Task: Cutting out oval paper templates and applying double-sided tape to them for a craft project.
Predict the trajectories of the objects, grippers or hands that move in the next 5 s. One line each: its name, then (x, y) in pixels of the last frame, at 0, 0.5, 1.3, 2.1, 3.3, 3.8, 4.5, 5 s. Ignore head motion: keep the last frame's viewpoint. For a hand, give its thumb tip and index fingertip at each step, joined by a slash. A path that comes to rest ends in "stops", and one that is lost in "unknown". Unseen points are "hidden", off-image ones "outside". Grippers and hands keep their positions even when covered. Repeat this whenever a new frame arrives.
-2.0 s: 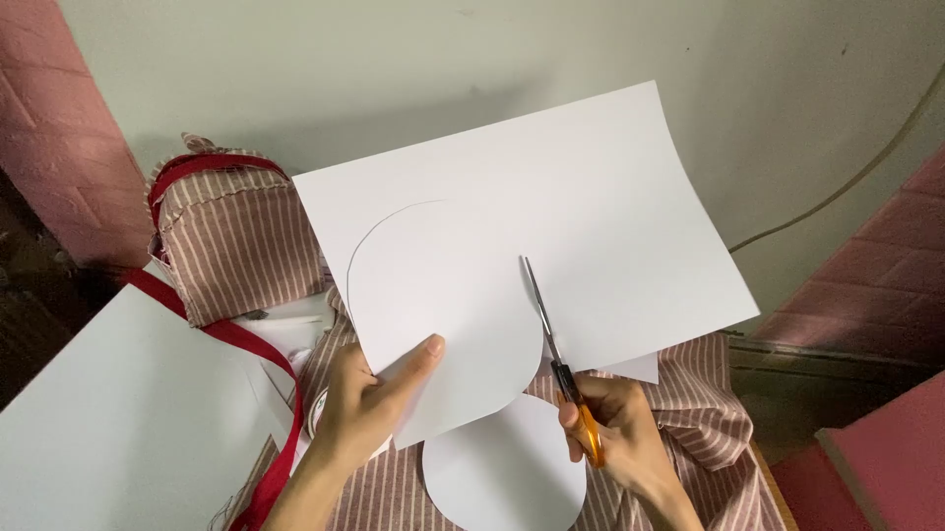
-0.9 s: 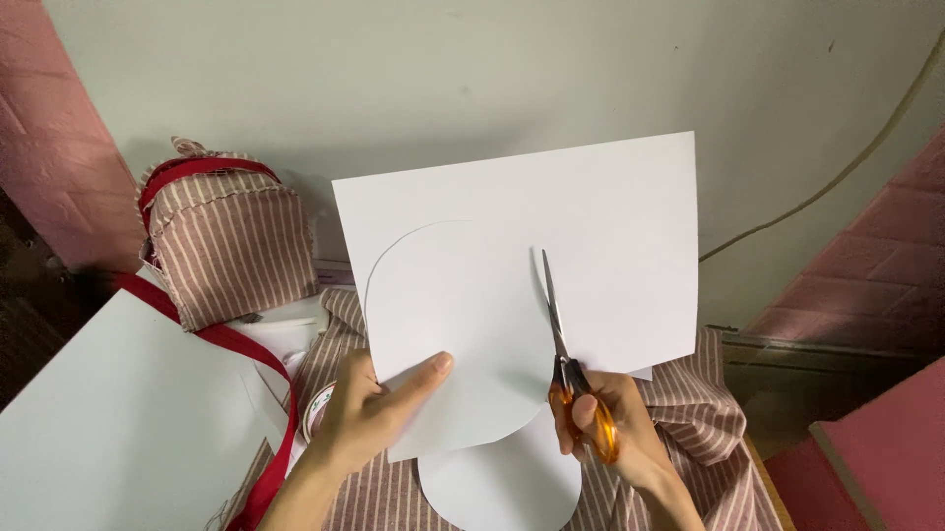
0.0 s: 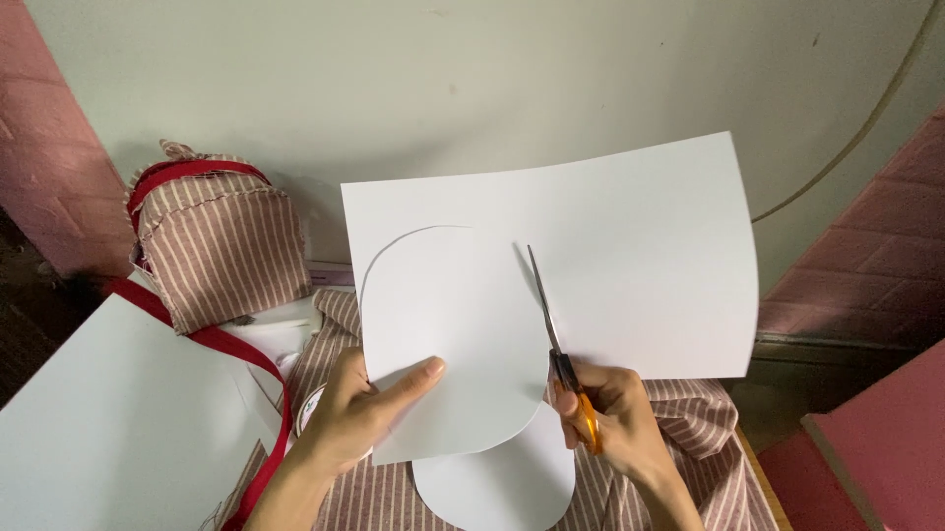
orange-handled scissors: (560, 361) (567, 364) (576, 364) (598, 374) (633, 385) (627, 381) (626, 378) (614, 375)
white oval paper template: (455, 339) (462, 352) (461, 353) (481, 373) (488, 389) (487, 396) (489, 398) (494, 411)
large white paper sheet: (613, 265) (619, 282) (626, 285) (659, 306) (668, 319) (637, 321) (644, 329) (648, 334)
left hand: (438, 368)/(392, 401) (444, 380)/(451, 375) (439, 381)/(451, 372) (455, 397)/(463, 386) (457, 410)/(466, 386) (457, 415)/(469, 385) (459, 417)/(465, 391) (465, 428)/(482, 391)
right hand: (549, 389)/(567, 420) (578, 401)/(568, 427) (574, 406)/(590, 428) (613, 422)/(617, 439) (637, 421)/(651, 454) (647, 408)/(648, 435) (651, 408)/(647, 430) (649, 407)/(655, 444)

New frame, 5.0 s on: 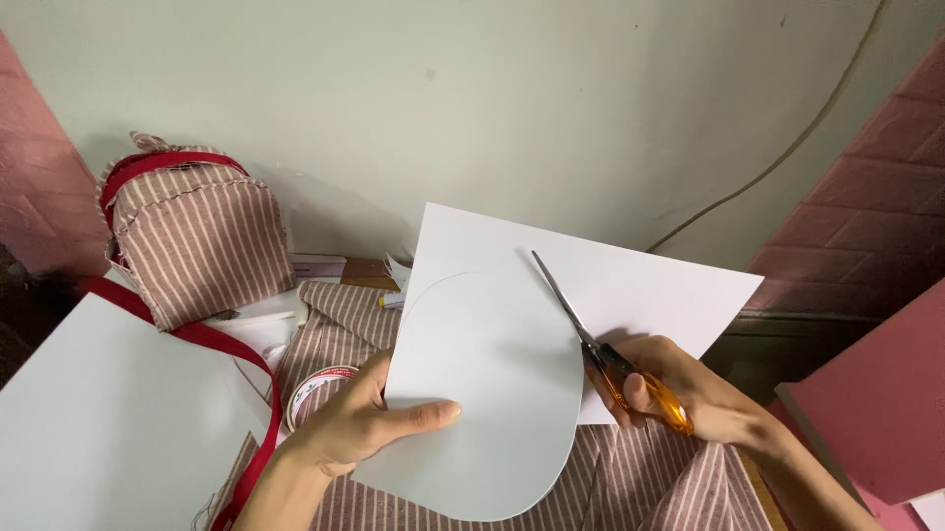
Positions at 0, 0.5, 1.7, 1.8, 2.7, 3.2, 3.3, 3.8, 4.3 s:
orange-handled scissors: (596, 353) (604, 353) (620, 362) (617, 360) (623, 346) (632, 342) (641, 339) (662, 304) (611, 332)
white oval paper template: (481, 394) (481, 397) (479, 406) (478, 407) (481, 408) (481, 412) (490, 412) (483, 370) (476, 416)
large white paper sheet: (628, 313) (635, 316) (627, 318) (626, 318) (622, 319) (620, 317) (621, 314) (644, 282) (658, 424)
left hand: (453, 411)/(469, 375) (453, 414)/(467, 378) (446, 421)/(458, 368) (446, 421)/(460, 371) (447, 420)/(464, 372) (445, 425)/(464, 370) (449, 433)/(472, 371) (437, 389)/(460, 343) (437, 438)/(463, 406)
right hand: (629, 381)/(637, 417) (647, 389)/(647, 408) (640, 403)/(672, 408) (619, 407)/(676, 398) (670, 377)/(693, 395) (651, 387)/(718, 361) (662, 379)/(707, 385) (686, 340)/(701, 391) (647, 366)/(642, 400)

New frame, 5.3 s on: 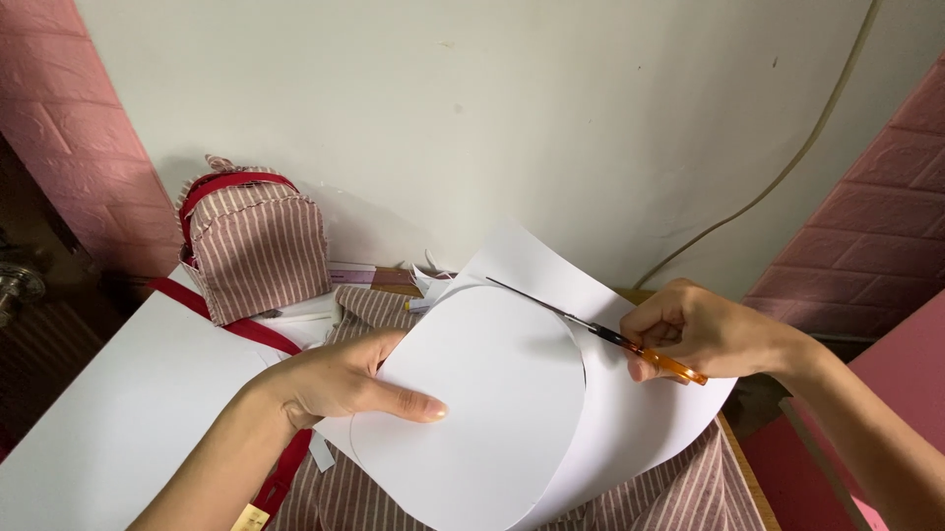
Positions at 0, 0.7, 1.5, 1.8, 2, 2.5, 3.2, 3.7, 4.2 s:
orange-handled scissors: (602, 333) (612, 339) (608, 341) (608, 341) (615, 348) (664, 374) (627, 178) (457, 262) (641, 199)
white oval paper template: (470, 409) (463, 418) (445, 429) (440, 434) (439, 444) (413, 432) (401, 394) (398, 397) (468, 248)
large white paper sheet: (635, 406) (645, 413) (648, 430) (649, 433) (656, 443) (579, 445) (540, 418) (519, 448) (516, 423)
left hand: (439, 416)/(456, 393) (430, 426)/(450, 407) (411, 436)/(446, 401) (403, 444)/(439, 406) (404, 453)/(438, 416) (383, 439)/(415, 405) (382, 386)/(407, 364) (379, 388)/(383, 355) (425, 307)/(402, 259)
right hand: (616, 372)/(680, 356) (639, 377)/(663, 385) (622, 375)/(687, 344) (630, 378)/(673, 371) (677, 367)/(660, 395) (736, 393)/(692, 427) (546, 237)/(587, 216) (448, 356)/(456, 289) (553, 266)/(597, 223)

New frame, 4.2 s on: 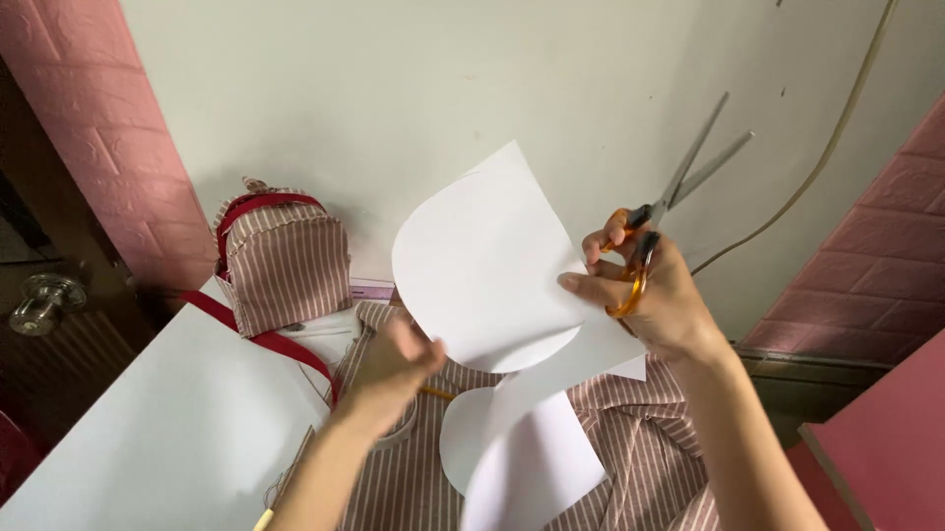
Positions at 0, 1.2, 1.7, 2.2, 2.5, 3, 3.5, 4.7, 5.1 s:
orange-handled scissors: (653, 221) (721, 275) (609, 361) (582, 401) (593, 360) (593, 374) (592, 370) (603, 379) (599, 383)
white oval paper template: (487, 265) (493, 213) (405, 213) (433, 203) (443, 235) (463, 282) (464, 284) (481, 291) (471, 290)
large white paper sheet: (532, 435) (518, 416) (518, 358) (499, 381) (494, 400) (512, 428) (515, 430) (502, 443) (500, 444)
left hand: (445, 321)/(423, 275) (463, 255)/(464, 250) (411, 254)/(407, 246) (437, 260)/(439, 283) (453, 286)/(452, 279) (475, 334)/(466, 321) (479, 335)/(471, 330) (480, 332)/(483, 342) (468, 328)/(467, 327)
right hand: (569, 284)/(611, 244) (786, 280)/(629, 288) (592, 417)/(520, 347) (630, 428)/(507, 489) (634, 377)/(539, 457) (601, 405)/(559, 442) (596, 403)/(567, 446) (617, 411)/(596, 471) (601, 418)/(598, 471)

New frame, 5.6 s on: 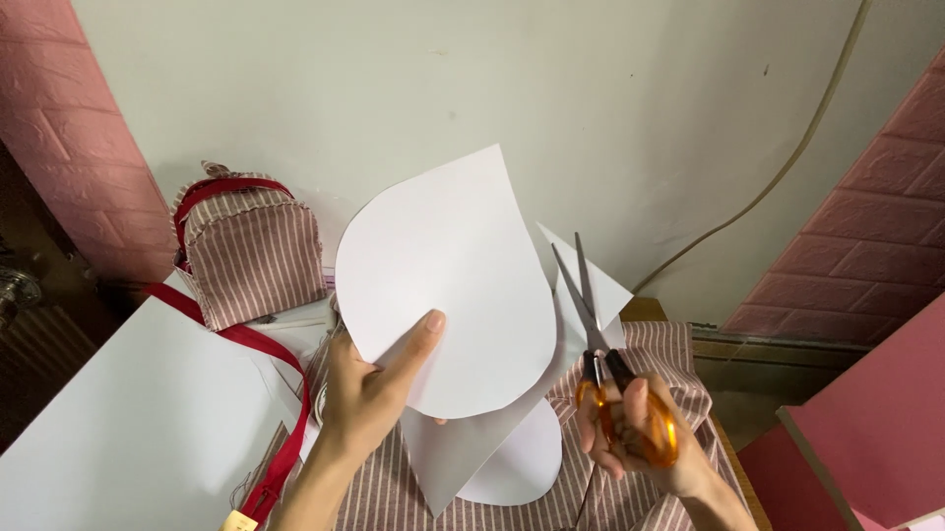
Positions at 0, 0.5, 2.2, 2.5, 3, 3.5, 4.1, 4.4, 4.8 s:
orange-handled scissors: (601, 355) (602, 342) (563, 355) (555, 374) (548, 369) (544, 375) stops
white oval paper template: (446, 291) (431, 314) (448, 315) (465, 343) (464, 349) (452, 353) (446, 367) (458, 377) (458, 377)
large white paper sheet: (480, 435) (593, 366) stops
left hand: (435, 323)/(430, 352) (420, 339)/(422, 321) (434, 328)/(430, 330) (447, 353)/(453, 358) (448, 359)/(453, 360) (437, 362)/(444, 356) (430, 369)/(444, 352) (440, 378)/(456, 361) (441, 377)/(455, 363)
right hand: (646, 385)/(593, 447) (650, 356)/(583, 433) (585, 372)/(549, 368) (560, 406)/(553, 419) (545, 385)/(557, 439) (538, 399)/(541, 446) (557, 407)/(548, 453) (563, 406)/(544, 436) (558, 403)/(555, 447)

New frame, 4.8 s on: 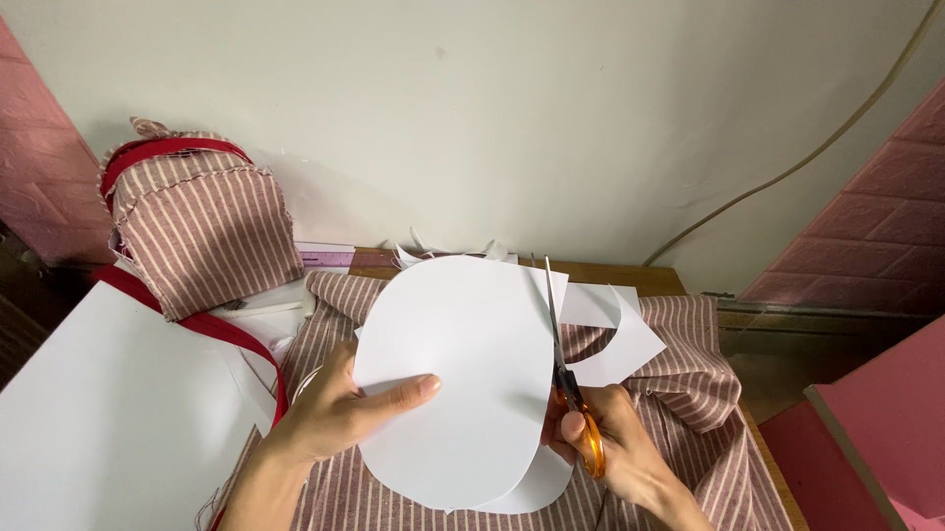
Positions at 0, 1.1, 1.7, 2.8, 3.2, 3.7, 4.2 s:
orange-handled scissors: (564, 376) (573, 383) (565, 380) (588, 398) (588, 390) (599, 389) (618, 316)
white oval paper template: (453, 382) (454, 400) (447, 398) (444, 424) (440, 421) (439, 424) (432, 391)
left hand: (432, 384)/(449, 363) (429, 397)/(441, 383) (421, 397)/(440, 374) (419, 422)/(443, 364) (417, 419)/(436, 380) (416, 421)/(442, 352) (403, 388)/(421, 342)
right hand: (577, 415)/(569, 455) (602, 437)/(581, 427) (566, 417)/(567, 460) (612, 423)/(611, 466) (611, 434)/(616, 461) (617, 420)/(623, 453) (619, 360)/(610, 387)

